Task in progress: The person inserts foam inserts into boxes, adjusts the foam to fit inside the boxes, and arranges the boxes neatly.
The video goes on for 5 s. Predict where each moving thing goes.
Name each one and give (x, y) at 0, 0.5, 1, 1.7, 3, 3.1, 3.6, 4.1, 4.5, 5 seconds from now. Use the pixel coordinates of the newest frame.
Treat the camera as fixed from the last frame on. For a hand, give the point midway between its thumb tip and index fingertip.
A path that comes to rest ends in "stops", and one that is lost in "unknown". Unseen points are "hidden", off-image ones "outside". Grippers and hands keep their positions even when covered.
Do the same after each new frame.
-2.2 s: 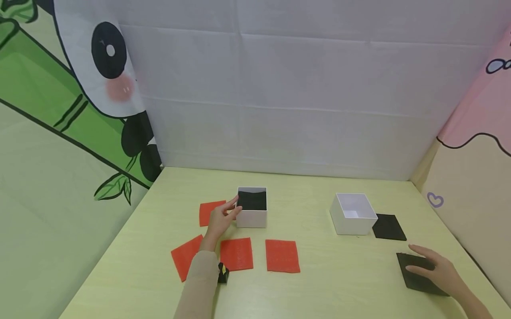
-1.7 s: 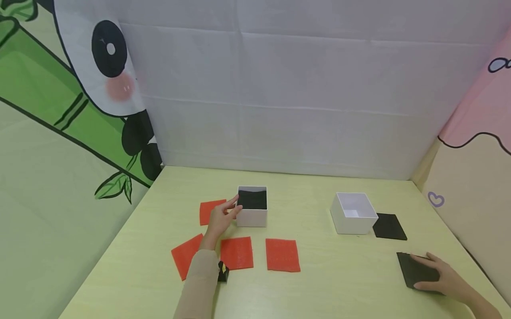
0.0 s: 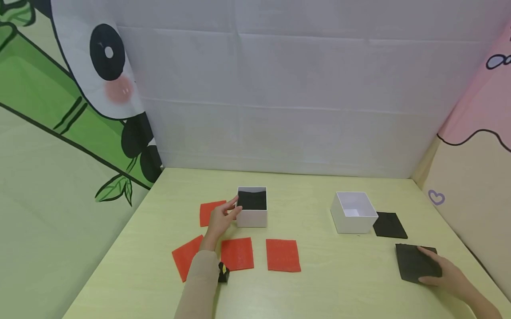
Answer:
black foam sheet: (418, 265) (416, 265) (410, 262) (385, 263) (339, 243) (336, 242) (324, 235) (313, 227) (302, 221) (293, 216)
right hand: (408, 259) (406, 255) (403, 253) (379, 255) (335, 237) (332, 235) (320, 228) (309, 221) (299, 215) (290, 210)

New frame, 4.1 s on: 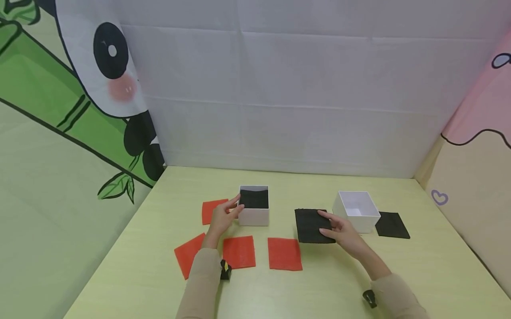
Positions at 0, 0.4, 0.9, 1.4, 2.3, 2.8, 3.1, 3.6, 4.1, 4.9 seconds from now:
black foam sheet: (315, 226) (303, 220) (295, 215) (286, 201) (269, 196) (264, 193) (261, 192) (257, 193) stops
right hand: (310, 220) (300, 214) (291, 209) (283, 194) (268, 189) (263, 187) (261, 187) (257, 191) (253, 192) (244, 203)

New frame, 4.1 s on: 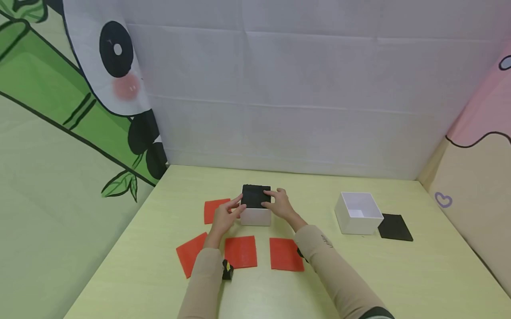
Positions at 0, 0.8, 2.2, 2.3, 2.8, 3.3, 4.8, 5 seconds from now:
right hand: (254, 194) (244, 205) (240, 210) (241, 209) (246, 211) (247, 212) (257, 210) (260, 211)

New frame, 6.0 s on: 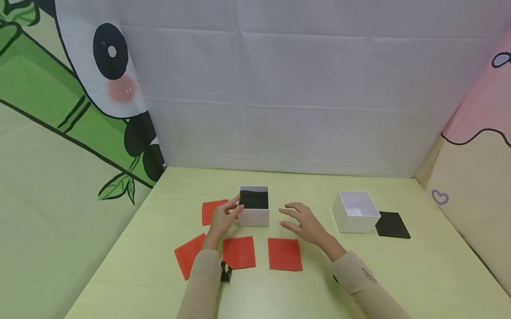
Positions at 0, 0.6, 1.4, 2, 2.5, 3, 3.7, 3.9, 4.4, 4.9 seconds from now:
right hand: (273, 217) (285, 221) (300, 229) (315, 233) (333, 236) (350, 240) (376, 235) (379, 230) (378, 223) (379, 221)

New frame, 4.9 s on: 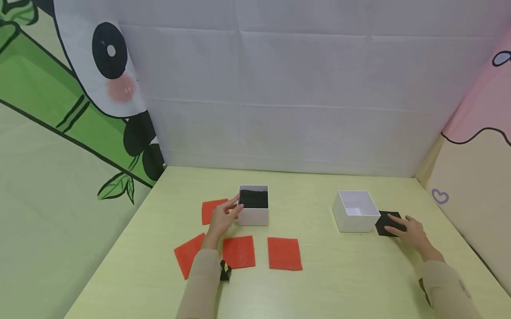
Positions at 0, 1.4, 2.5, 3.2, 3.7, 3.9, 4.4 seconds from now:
black foam sheet: (391, 224) (391, 222) (397, 225) (399, 229) (403, 234) (401, 237) (398, 242)
right hand: (379, 221) (379, 223) (393, 220) (395, 226) (400, 230) (397, 231) (388, 234)

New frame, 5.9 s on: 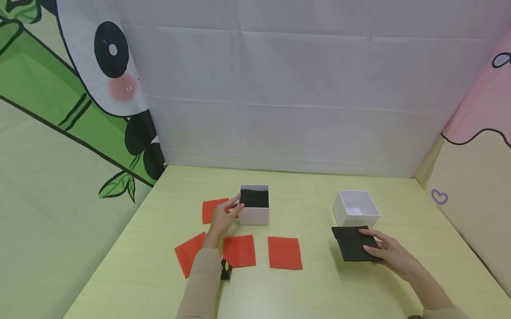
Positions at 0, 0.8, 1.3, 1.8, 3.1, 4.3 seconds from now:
black foam sheet: (357, 244) (336, 231) (321, 226) (312, 217) (286, 200) (261, 192)
right hand: (354, 240) (332, 227) (320, 220) (312, 212) (289, 194) (264, 188)

